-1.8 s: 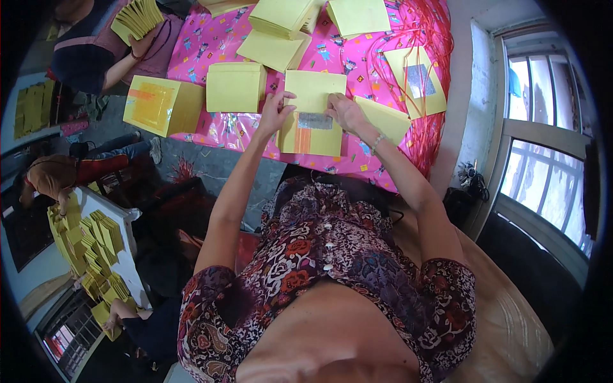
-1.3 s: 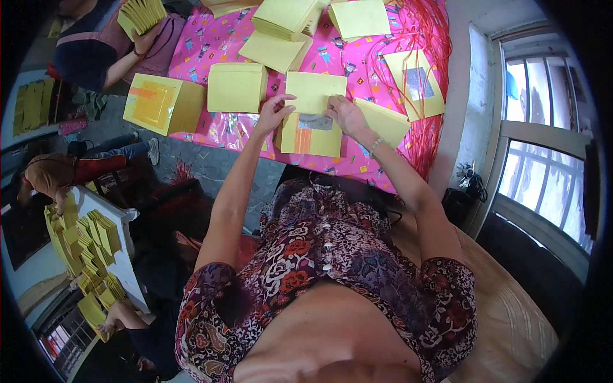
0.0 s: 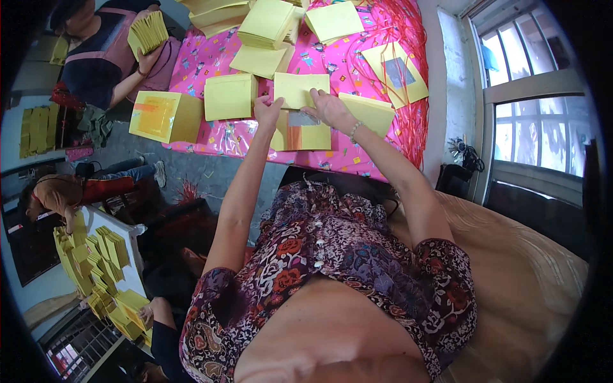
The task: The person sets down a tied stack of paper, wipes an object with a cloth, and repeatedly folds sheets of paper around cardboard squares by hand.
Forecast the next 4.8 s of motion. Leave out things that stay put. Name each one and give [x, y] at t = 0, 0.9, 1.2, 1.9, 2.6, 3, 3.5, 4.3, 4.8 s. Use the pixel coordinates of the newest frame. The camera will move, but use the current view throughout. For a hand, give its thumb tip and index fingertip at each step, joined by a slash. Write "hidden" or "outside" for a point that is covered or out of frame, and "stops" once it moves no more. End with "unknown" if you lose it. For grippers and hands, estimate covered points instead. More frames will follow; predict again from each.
yellow paper sheet with silver foil square: [301, 91] [362, 113] [365, 115] [361, 113] [361, 114] [360, 113] [365, 110] stops
yellow paper sheet with silver foil square: [302, 127] [302, 127] [302, 127] [302, 127] [302, 127] [302, 127] [302, 127] [299, 109] [299, 110]
left hand: [281, 99]/[270, 97] [329, 121]/[328, 109] [322, 117]/[317, 103] [349, 124]/[354, 113] [350, 131]/[353, 119] [347, 128]/[349, 115] [297, 149]/[297, 131] [297, 141]/[297, 137] [297, 138]/[295, 137]
right hand: [303, 109]/[317, 97] [377, 120]/[375, 111] [378, 119]/[377, 113] [371, 116]/[373, 115] [364, 129]/[374, 109] [365, 129]/[375, 110] [340, 136]/[343, 122] [321, 138]/[327, 136] [320, 136]/[327, 136]

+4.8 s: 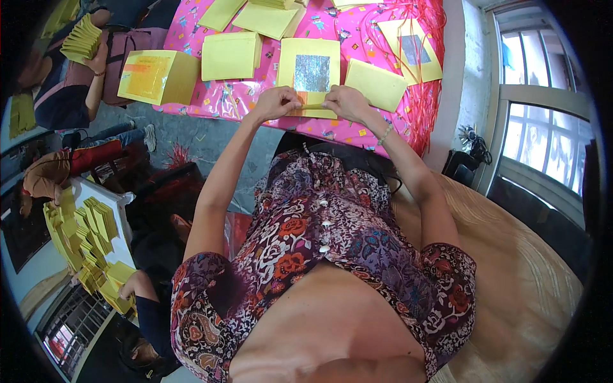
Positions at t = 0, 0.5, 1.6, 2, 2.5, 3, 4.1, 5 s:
yellow paper sheet with silver foil square: [310, 77] [310, 75] [310, 61] [311, 65] [312, 67] [312, 66] [310, 62] [307, 61]
left hand: [299, 106]/[296, 105] [294, 110]/[295, 99] [292, 77]/[284, 67] [292, 80]/[281, 69] [292, 80]/[281, 69] [292, 79]/[280, 66] [294, 77]/[292, 70] [307, 80]/[294, 71]
right hand: [324, 105]/[330, 106] [325, 102]/[329, 99] [333, 80]/[344, 82] [334, 84]/[345, 86] [335, 84]/[345, 87] [333, 82]/[343, 86] [329, 75]/[341, 80] [323, 81]/[329, 77]

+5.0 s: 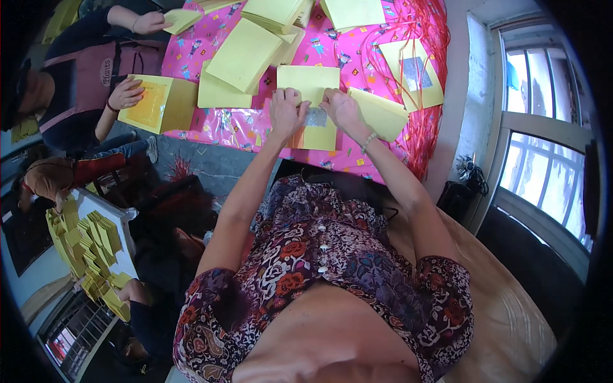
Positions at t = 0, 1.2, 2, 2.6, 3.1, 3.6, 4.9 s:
yellow paper sheet with silver foil square: [308, 86] [311, 87] [310, 85] [314, 83] [333, 74] [374, 116] [367, 111]
left hand: [307, 103]/[295, 94] [295, 103]/[291, 96] [292, 101]/[291, 98] [293, 88]/[277, 84] [302, 86]/[291, 73] [346, 122]/[340, 103] [351, 120]/[356, 111]
right hand: [323, 105]/[329, 101] [326, 105]/[331, 101] [315, 106]/[332, 92] [317, 101]/[327, 94] [356, 79]/[372, 65] [383, 116]/[384, 107] [382, 111]/[397, 99]

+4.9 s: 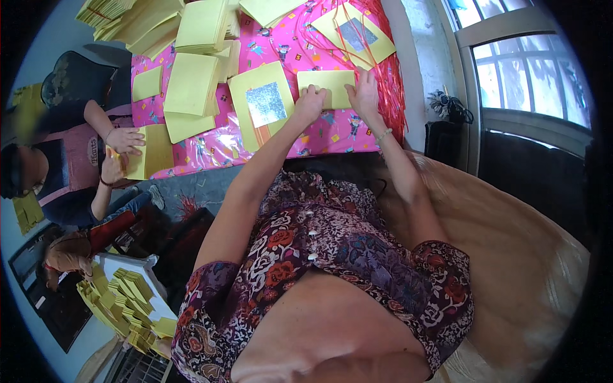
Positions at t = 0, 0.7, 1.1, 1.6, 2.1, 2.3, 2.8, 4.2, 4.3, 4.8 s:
yellow paper sheet with silver foil square: [263, 105] [263, 105] [263, 105] [263, 105] [263, 105] [254, 111] [255, 109] [254, 111] stops
left hand: [320, 104]/[322, 94] [321, 108]/[321, 97] [300, 100]/[309, 91] [271, 118]/[274, 111] [278, 143]/[274, 127] [275, 140]/[273, 131] [274, 130]/[273, 130] [273, 137]/[274, 133] stops
right hand: [346, 85]/[356, 67] [332, 101]/[334, 78] unknown

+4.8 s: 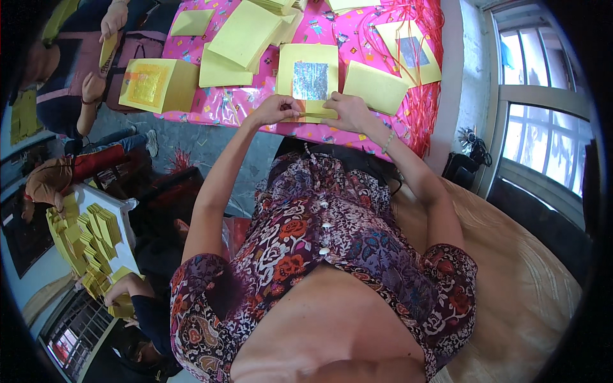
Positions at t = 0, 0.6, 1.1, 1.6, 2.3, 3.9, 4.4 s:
yellow paper sheet with silver foil square: [308, 81] [310, 77] [311, 72] [311, 66] [314, 73] [315, 67] [314, 67]
left hand: [298, 115]/[298, 114] [284, 123]/[294, 87] [291, 83]/[288, 68] [294, 78]/[282, 77] [296, 81]/[283, 80] [305, 76]/[303, 71] [317, 84]/[304, 70]
right hand: [328, 113]/[331, 110] [332, 106]/[330, 103] [336, 90]/[338, 83] [338, 80]/[346, 84] [340, 88]/[348, 90] [337, 77]/[346, 76] [327, 81]/[336, 76]

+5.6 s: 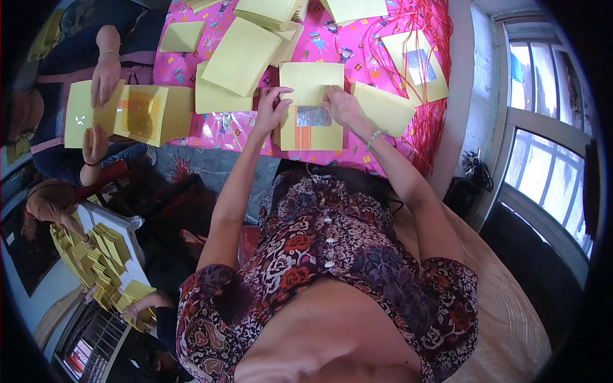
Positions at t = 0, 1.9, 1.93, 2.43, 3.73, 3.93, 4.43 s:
yellow paper sheet with silver foil square: [312, 84] [341, 66] [344, 68] [365, 98] stops
left hand: [288, 102]/[288, 91] [296, 85]/[291, 73] [303, 87]/[299, 75] [339, 103]/[331, 84] [346, 109]/[352, 97] [349, 110]/[354, 97] [340, 112]/[345, 94]
right hand: [323, 103]/[329, 98] [357, 80]/[372, 73] [362, 82]/[377, 75] [381, 96]/[391, 94] [375, 99]/[393, 91] [364, 104]/[385, 89] [369, 101]/[389, 87]

